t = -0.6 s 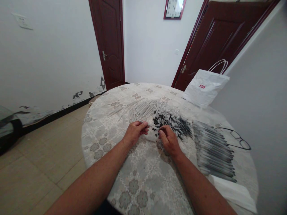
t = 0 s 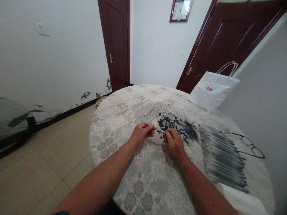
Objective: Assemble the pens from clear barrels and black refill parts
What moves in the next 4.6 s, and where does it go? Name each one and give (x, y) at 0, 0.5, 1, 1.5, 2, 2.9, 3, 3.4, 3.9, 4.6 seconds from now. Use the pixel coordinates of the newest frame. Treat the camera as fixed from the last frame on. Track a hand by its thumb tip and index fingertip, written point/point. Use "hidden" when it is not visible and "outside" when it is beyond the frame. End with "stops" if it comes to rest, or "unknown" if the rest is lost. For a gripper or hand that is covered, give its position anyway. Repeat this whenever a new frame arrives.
clear pen with black refill: (157, 130) (157, 129) (157, 128) (156, 129) (158, 128) (192, 129) (190, 129) (186, 131) (185, 132) (171, 134)
left hand: (154, 125)/(154, 127) (154, 125)/(154, 127) (154, 126)/(154, 127) (154, 126)/(154, 127) (155, 128)/(155, 127) (165, 137)/(167, 134) (166, 135)/(167, 132) (162, 128)/(163, 125) (161, 128)/(161, 126) (155, 125)/(153, 124)
right hand: (167, 133)/(165, 137) (167, 133)/(165, 136) (169, 132)/(166, 139) (168, 132)/(165, 139) (169, 131)/(166, 134) (200, 132)/(198, 132) (200, 133)/(197, 132) (195, 135)/(192, 133) (194, 136)/(191, 133) (182, 139)/(180, 136)

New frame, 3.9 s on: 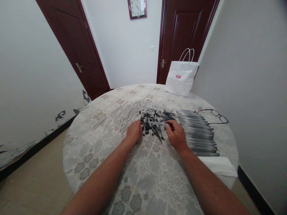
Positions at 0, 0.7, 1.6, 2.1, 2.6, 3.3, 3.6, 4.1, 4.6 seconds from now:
clear pen with black refill: (161, 124) (149, 130) (147, 131) (147, 131) (146, 131) (152, 134) (170, 121) (191, 114) hidden
left hand: (142, 127)/(142, 124) (132, 127)/(130, 126) (135, 129)/(134, 126) (136, 129)/(136, 127) (135, 127)/(136, 126) (146, 135)/(146, 133) (146, 134)/(146, 133) stops
right hand: (167, 125)/(166, 124) (158, 131)/(157, 129) (155, 135)/(152, 132) (153, 136)/(151, 134) (152, 132)/(153, 132) (158, 136)/(158, 136) (177, 123)/(175, 122) (199, 117)/(198, 116) (175, 121)/(174, 120)

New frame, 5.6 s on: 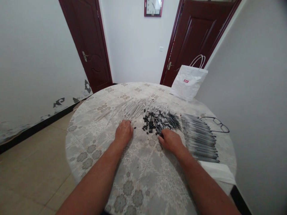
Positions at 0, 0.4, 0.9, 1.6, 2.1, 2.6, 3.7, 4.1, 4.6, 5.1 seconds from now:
clear pen barrel: hidden (138, 125) (150, 127) (153, 129) (152, 129) (152, 130) (147, 129) (142, 125) stops
black pen refill: hidden (161, 131) (169, 121) (168, 122) (169, 122) (168, 124) hidden hidden hidden hidden
left hand: (130, 127)/(131, 126) (142, 128)/(141, 127) (148, 134)/(150, 132) (148, 134)/(151, 132) (147, 133)/(150, 131) (148, 134)/(150, 133) (144, 126)/(147, 129) (141, 124)/(142, 126) (145, 128)/(144, 127) (146, 128)/(144, 126)
right hand: (160, 137)/(163, 137) (164, 134)/(165, 135) (165, 125)/(166, 122) (168, 124)/(168, 123) (168, 124)/(168, 124) (161, 128)/(161, 127) (155, 134)/(152, 129) (155, 135)/(155, 135) (155, 131)/(155, 129) (154, 131)/(154, 130)

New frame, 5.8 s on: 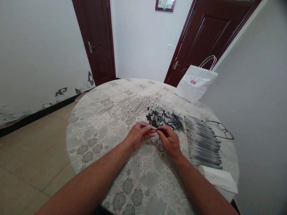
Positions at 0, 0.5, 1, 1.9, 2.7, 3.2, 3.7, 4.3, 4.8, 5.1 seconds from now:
clear pen barrel: (148, 125) (148, 127) (148, 127) (148, 128) (147, 128) (148, 128) (148, 127) (173, 114) (184, 114) (178, 115)
left hand: (152, 127)/(149, 126) (153, 128)/(150, 127) (153, 128)/(150, 128) (153, 130)/(151, 129) (154, 130)/(150, 130) (153, 130)/(150, 130) (152, 130)/(150, 128) (161, 134)/(160, 133) (177, 148)/(179, 150) (169, 138)/(171, 135)
right hand: (159, 132)/(158, 130) (159, 133)/(159, 130) (159, 133)/(159, 133) (160, 132)/(159, 140) (159, 132)/(159, 139) (159, 131)/(159, 137) (158, 132)/(157, 134) (178, 124)/(175, 121) (189, 122)/(187, 118) (183, 124)/(181, 119)

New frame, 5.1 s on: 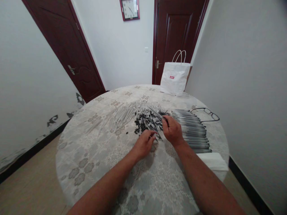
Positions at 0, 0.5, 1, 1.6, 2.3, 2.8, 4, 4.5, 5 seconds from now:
clear pen barrel: (158, 115) (142, 129) (140, 131) (139, 132) (137, 134) (140, 133) (185, 116) (180, 114) hidden
clear pen cap: (155, 135) (126, 127) (124, 128) (127, 129) hidden hidden hidden hidden hidden
left hand: (155, 138)/(157, 134) (128, 130)/(128, 127) (122, 127)/(121, 126) (127, 129)/(127, 128) (128, 130)/(129, 130) (130, 129)/(130, 129) (139, 136)/(140, 136) (137, 134)/(139, 135) (118, 131)/(118, 127)
right hand: (164, 121)/(162, 117) (149, 134)/(147, 131) (147, 136)/(145, 133) (146, 137)/(144, 133) (146, 137)/(146, 136) (145, 136)/(144, 136) (191, 119)/(190, 117) (187, 119)/(184, 116) (156, 136)/(158, 135)

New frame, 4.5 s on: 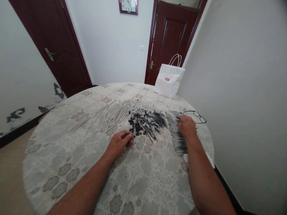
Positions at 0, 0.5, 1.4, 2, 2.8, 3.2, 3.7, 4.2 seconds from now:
black pen refill: hidden hidden hidden hidden hidden (151, 134) (153, 128) (153, 127)
left hand: (133, 135)/(133, 136) (110, 131)/(110, 127) (114, 132)/(110, 131) (118, 136)/(117, 135) (126, 136)/(128, 135) (125, 136)/(127, 133) (127, 133)/(127, 127) (121, 128)/(124, 127)
right hand: (181, 120)/(177, 118) (151, 136)/(153, 135) (154, 137)/(153, 136) (157, 137)/(153, 134) (155, 134)/(155, 134) (154, 136)/(154, 136) (151, 130)/(152, 129) (148, 129)/(150, 128)

